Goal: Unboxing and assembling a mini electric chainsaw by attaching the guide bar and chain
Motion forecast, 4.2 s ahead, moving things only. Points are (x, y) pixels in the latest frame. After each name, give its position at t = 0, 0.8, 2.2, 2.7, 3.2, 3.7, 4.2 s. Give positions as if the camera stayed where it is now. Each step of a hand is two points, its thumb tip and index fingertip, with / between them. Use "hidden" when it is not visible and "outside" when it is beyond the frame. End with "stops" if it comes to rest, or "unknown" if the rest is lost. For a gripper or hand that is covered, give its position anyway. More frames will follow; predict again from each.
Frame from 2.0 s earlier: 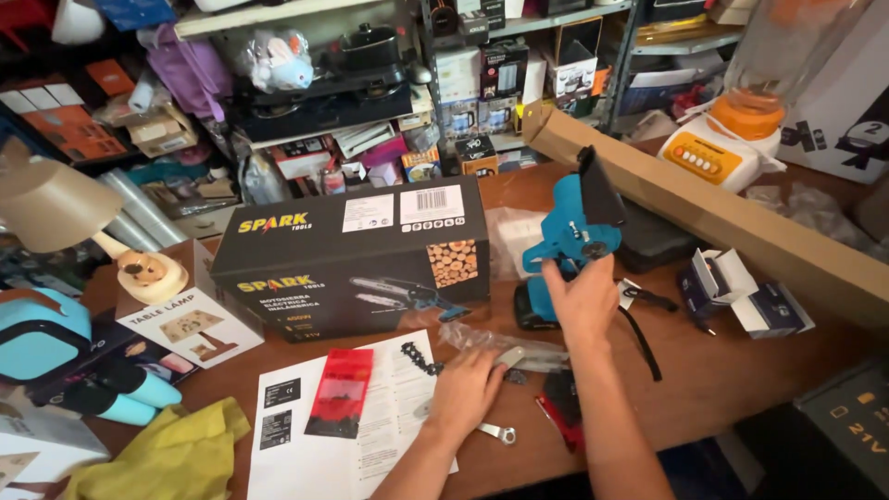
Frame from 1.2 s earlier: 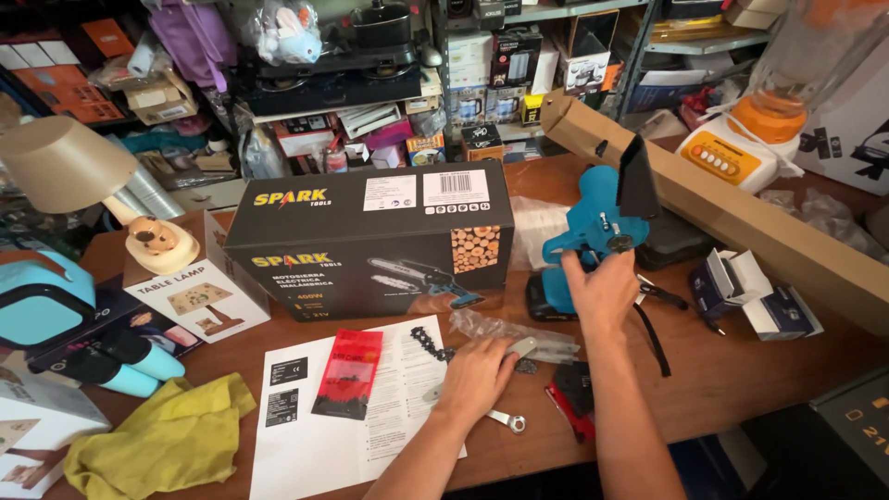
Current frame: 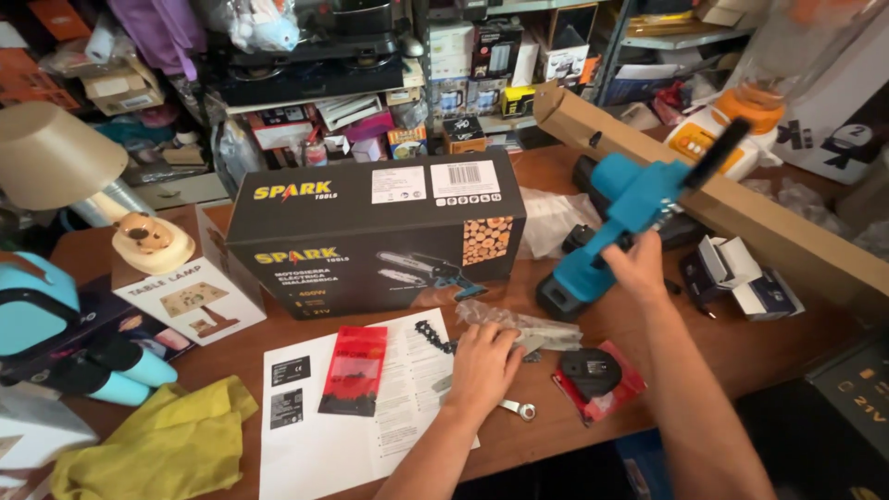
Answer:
teal mini chainsaw body: (625, 215) (660, 267) (660, 249) (690, 272) (678, 291) (691, 297) (694, 290)
silver SPARK guide bar: (451, 381) (502, 369) stops
small thin screwdriver: hidden hidden hidden (732, 316) (713, 331) (733, 332) (744, 311)
left hand: (523, 349)/(517, 335) (627, 385)/(622, 346) (605, 351)/(571, 267) (587, 324)/(560, 276) (594, 294)/(557, 272) (595, 319)/(585, 288) (619, 364)/(617, 303)
right hand: (601, 239)/(606, 233) (698, 281)/(636, 279) (699, 261)/(694, 249) (696, 300)/(690, 287) (680, 312)/(674, 310) (702, 310)/(693, 312) (715, 291)/(699, 294)

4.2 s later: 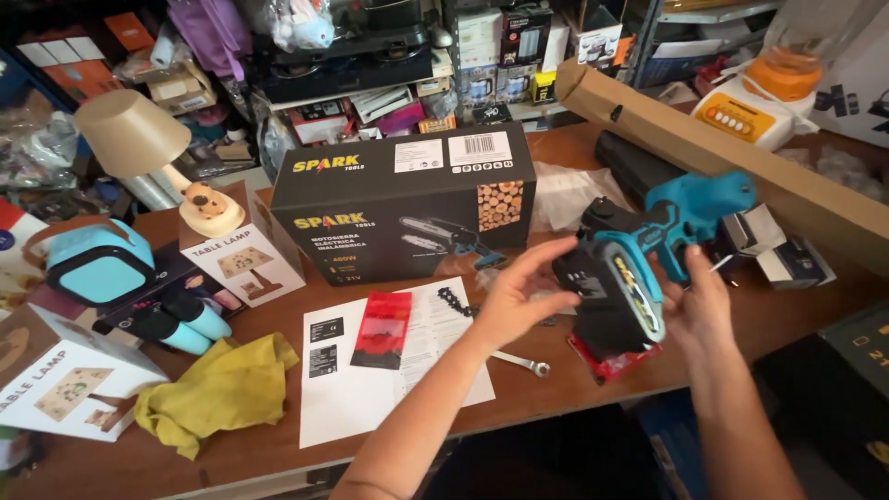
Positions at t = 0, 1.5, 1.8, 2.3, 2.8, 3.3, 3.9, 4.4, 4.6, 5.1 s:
teal mini chainsaw body: (660, 239) (674, 179) (657, 173) (636, 167) (617, 174) (603, 178) (606, 183) (613, 182) stops
silver SPARK guide bar: (497, 327) (497, 327) (497, 327) (497, 327) (497, 327) (497, 327) (497, 327) (537, 292) (526, 302) (524, 297)
left hand: (577, 300)/(574, 244) (646, 248)/(618, 196) (630, 235)/(611, 197) (615, 238)/(609, 202) (601, 258)/(600, 215) (591, 256)/(594, 204) (561, 264)/(566, 231) (533, 321)/(541, 303) (528, 323)/(523, 302) (521, 312)/(510, 285)
right hand: (691, 245)/(680, 251) (661, 201)/(688, 203) (630, 197)/(660, 200) (592, 213)/(635, 197) (602, 230)/(628, 209) (597, 240)/(615, 216) (679, 159)/(690, 135) (673, 157)/(675, 134) (678, 155)/(679, 132) (685, 150)/(686, 131)

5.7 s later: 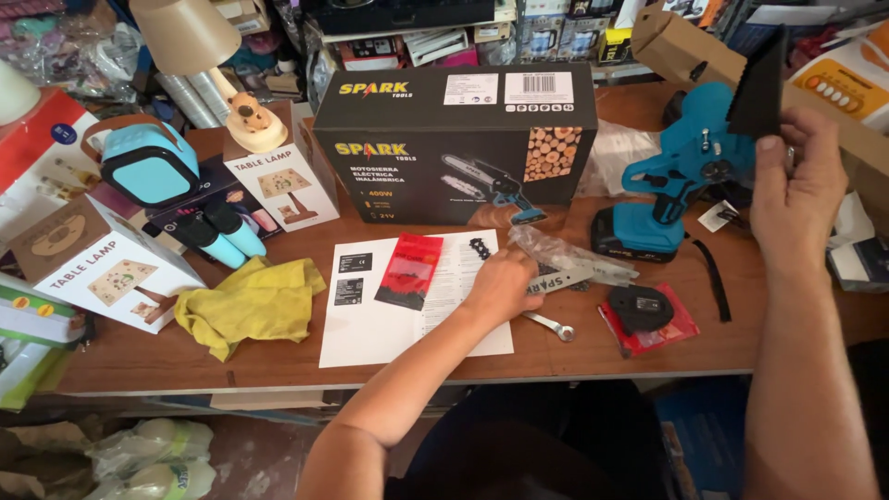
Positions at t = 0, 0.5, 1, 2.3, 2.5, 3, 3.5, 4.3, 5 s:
teal mini chainsaw body: (683, 167) (699, 168) (717, 167) (708, 147) stops
silver SPARK guide bar: (550, 282) (565, 261) (625, 190) (701, 79) (694, 76) (661, 52) (680, 51) (576, 183) (487, 241)
left hand: (540, 301)/(529, 279) (553, 267)/(559, 247) (606, 208)/(611, 162) (698, 93)/(676, 83) (691, 91)/(669, 83) (656, 78)/(640, 66) (676, 77)/(666, 57) (576, 197)/(565, 173) (491, 245)/(475, 231)
right hand: (772, 141)/(783, 114) (777, 142)/(784, 116) (772, 136)/(783, 105) (727, 149)/(735, 141) (727, 145)/(735, 136) (728, 144)/(724, 126) (724, 145)/(721, 127) (657, 238)/(656, 228) (566, 289)/(568, 282)

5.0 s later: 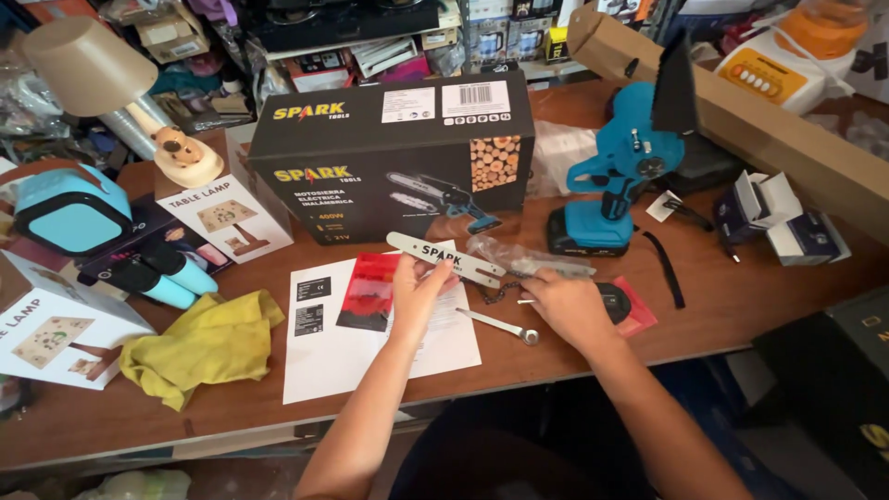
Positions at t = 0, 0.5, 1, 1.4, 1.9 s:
silver SPARK guide bar: (444, 258) (453, 275) (450, 284) (445, 281) (431, 268)
small silver wrench: (500, 325) (500, 325) (505, 320) (517, 315) (532, 289)
left hand: (448, 261)/(433, 248) (455, 278)/(417, 248) (447, 285)/(405, 252) (492, 334)/(488, 301) (495, 295)/(499, 283)
right hand: (526, 296)/(527, 289) (532, 298)/(537, 297) (524, 348)/(527, 326) (542, 345)/(539, 335) (568, 307)/(568, 295)

